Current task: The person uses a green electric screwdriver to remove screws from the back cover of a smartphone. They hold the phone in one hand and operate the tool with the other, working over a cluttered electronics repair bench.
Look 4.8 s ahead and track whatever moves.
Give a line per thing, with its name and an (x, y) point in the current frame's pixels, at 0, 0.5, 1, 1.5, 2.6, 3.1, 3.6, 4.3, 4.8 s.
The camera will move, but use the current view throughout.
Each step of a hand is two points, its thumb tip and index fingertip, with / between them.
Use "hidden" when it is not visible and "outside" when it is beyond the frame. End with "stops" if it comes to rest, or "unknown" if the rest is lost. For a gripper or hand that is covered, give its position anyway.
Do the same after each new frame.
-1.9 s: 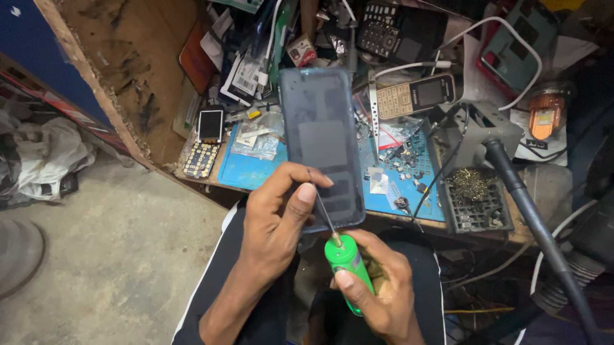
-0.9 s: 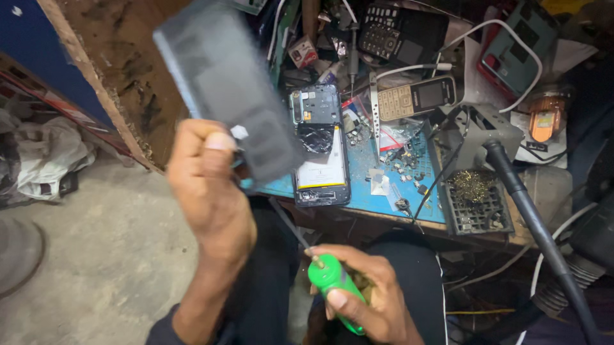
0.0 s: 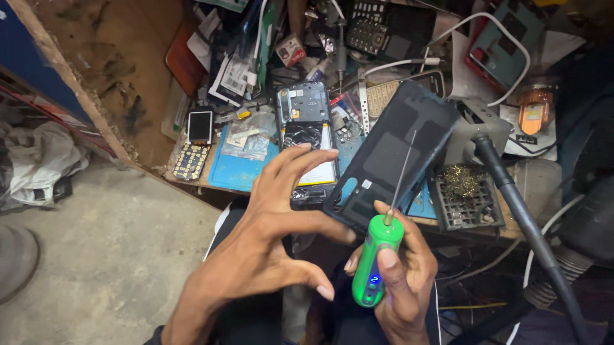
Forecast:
black smartphone back cover: (393, 158) (357, 165) (264, 101) (254, 104) stops
green electric screwdriver: (377, 259) (366, 268) (348, 272) stops
left hand: (332, 285)/(331, 241) (331, 200)/(327, 185) (271, 143)/(265, 122) (269, 145)/(262, 132) (268, 146)/(258, 133) stops
right hand: (386, 252)/(380, 207) (368, 267)/(361, 216) (341, 255)/(329, 224) (333, 257)/(326, 231) (330, 259)/(324, 233) (329, 261)/(322, 236) (330, 259)/(323, 235) (328, 260)/(322, 234) (332, 255)/(325, 231)

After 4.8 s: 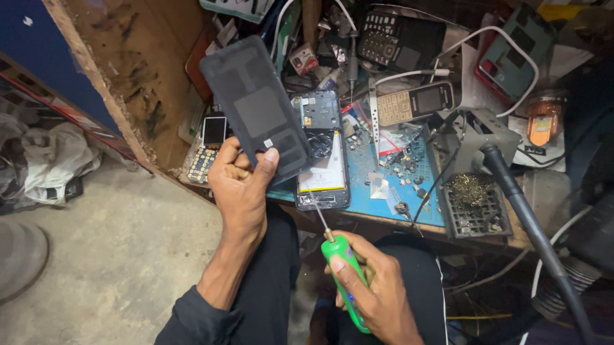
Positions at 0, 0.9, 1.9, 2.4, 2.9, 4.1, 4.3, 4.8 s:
black smartphone back cover: (257, 111) (284, 115) (316, 123) (311, 114) (312, 123) (308, 123) stops
green electric screwdriver: (348, 282) (359, 271) (347, 222) (344, 271) (340, 271) (336, 270) (333, 270) (330, 271)
left hand: (273, 153)/(261, 142) (272, 149)/(268, 117) (270, 140)/(264, 111) (264, 137)/(266, 124) (261, 138)/(267, 131) (257, 140)/(264, 136) stops
right hand: (335, 261)/(328, 236) (356, 251)/(347, 219) (345, 200)/(337, 169) (338, 256)/(325, 230) (327, 250)/(320, 227) (322, 251)/(318, 230) (320, 254)/(315, 226) (315, 254)/(311, 229)

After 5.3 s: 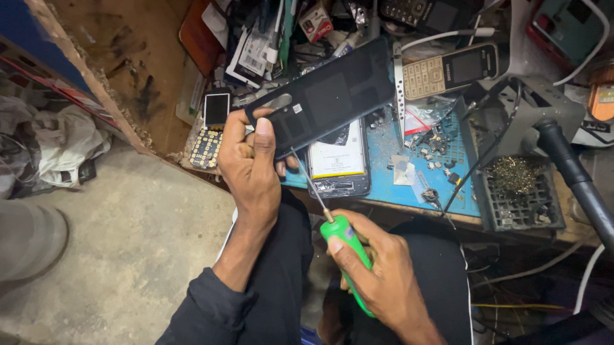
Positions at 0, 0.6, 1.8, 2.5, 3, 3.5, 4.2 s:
right hand: (332, 244)/(330, 214) (332, 243)/(328, 213) (325, 246)/(323, 216) stops

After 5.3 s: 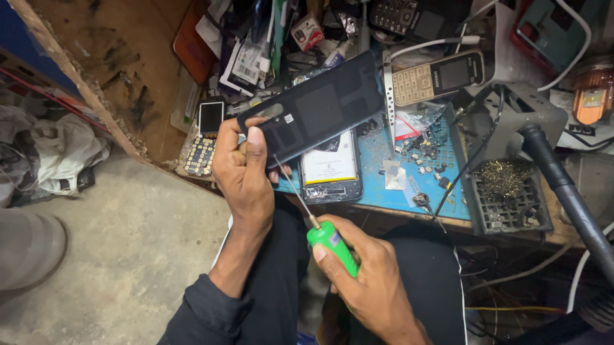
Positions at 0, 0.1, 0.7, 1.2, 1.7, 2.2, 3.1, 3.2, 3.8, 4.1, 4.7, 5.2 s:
black smartphone back cover: (313, 108) (311, 108) (310, 107) (310, 107) (312, 110) (311, 110) (337, 133) stops
green electric screwdriver: (338, 262) (335, 263) (340, 266) (341, 267) (339, 266) (340, 266) (355, 261) (352, 262) (354, 276) (351, 280) (371, 286) (361, 262)
left hand: (254, 128)/(264, 122) (255, 129)/(265, 121) (253, 128)/(264, 120) (253, 128)/(263, 121) (253, 129)/(263, 122) (253, 128)/(262, 120) (292, 138)/(270, 118) (307, 147)/(265, 113) (281, 140)/(249, 111) (288, 130)/(282, 124) (428, 211)/(424, 95) (280, 125)/(266, 108)
right hand: (320, 253)/(320, 221) (313, 248)/(314, 222) (321, 250)/(320, 224) (321, 250)/(322, 224) (319, 254)/(317, 223) (321, 252)/(320, 224) (344, 246)/(338, 213) (340, 249)/(335, 216) (355, 256)/(320, 234) (349, 270)/(319, 241) (346, 260)/(341, 241) (353, 252)/(338, 221)

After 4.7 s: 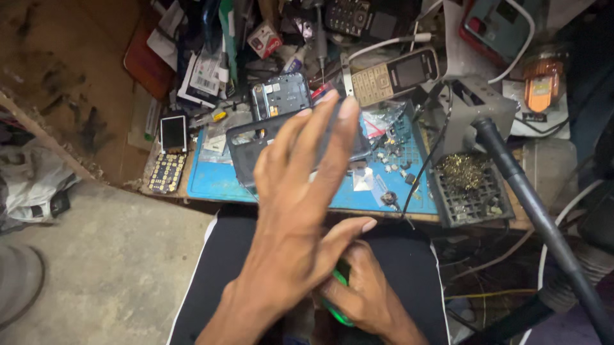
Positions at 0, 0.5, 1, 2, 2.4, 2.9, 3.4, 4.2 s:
black smartphone back cover: (297, 144) (297, 144) (285, 149) (296, 147) (316, 175) (258, 127) (259, 132) (260, 133)
green electric screwdriver: (336, 295) (323, 273) (346, 267) (358, 259) (359, 257) (342, 272) (332, 282) (328, 284)
left hand: (369, 220)/(345, 110) (225, 146)/(210, 130) (228, 155)/(203, 128) (226, 160)/(213, 136) (268, 178)/(275, 159) (212, 142)/(221, 133) (189, 146)/(224, 136) (188, 144)/(222, 136)
right hand: (308, 273)/(306, 253) (312, 265)/(300, 233) (355, 235)/(328, 211) (382, 247)/(357, 197) (376, 241)/(355, 194) (342, 245)/(322, 217) (321, 253)/(304, 234) (315, 257)/(301, 237)

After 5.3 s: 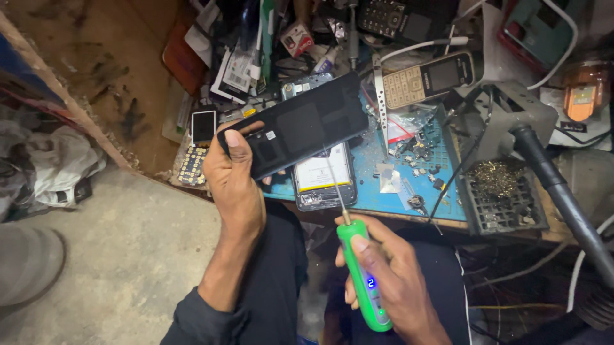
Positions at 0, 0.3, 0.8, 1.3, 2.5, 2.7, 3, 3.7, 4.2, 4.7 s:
black smartphone back cover: (295, 126) (295, 125) (293, 125) (292, 126) (294, 127) (293, 127) (293, 129) (297, 133) (301, 144) (306, 150)
green electric screwdriver: (364, 274) (360, 278) (366, 278) (371, 279) (372, 280) (371, 280) (371, 280) (377, 278) stops
left hand: (233, 131)/(260, 126) (231, 132)/(259, 126) (229, 133)/(257, 126) (229, 135)/(256, 128) (230, 134)/(258, 128) (229, 134)/(258, 129) (229, 134)/(258, 129) (233, 137)/(260, 132) (238, 135)/(265, 135) (242, 137)/(270, 139)
right hand: (356, 242)/(338, 223) (352, 245)/(333, 226) (369, 235)/(339, 222) (388, 231)/(345, 222) (387, 232)/(344, 223) (389, 230)/(346, 222) (387, 232)/(344, 221) (397, 229)/(351, 219) (402, 229)/(358, 214) (400, 229)/(355, 214)

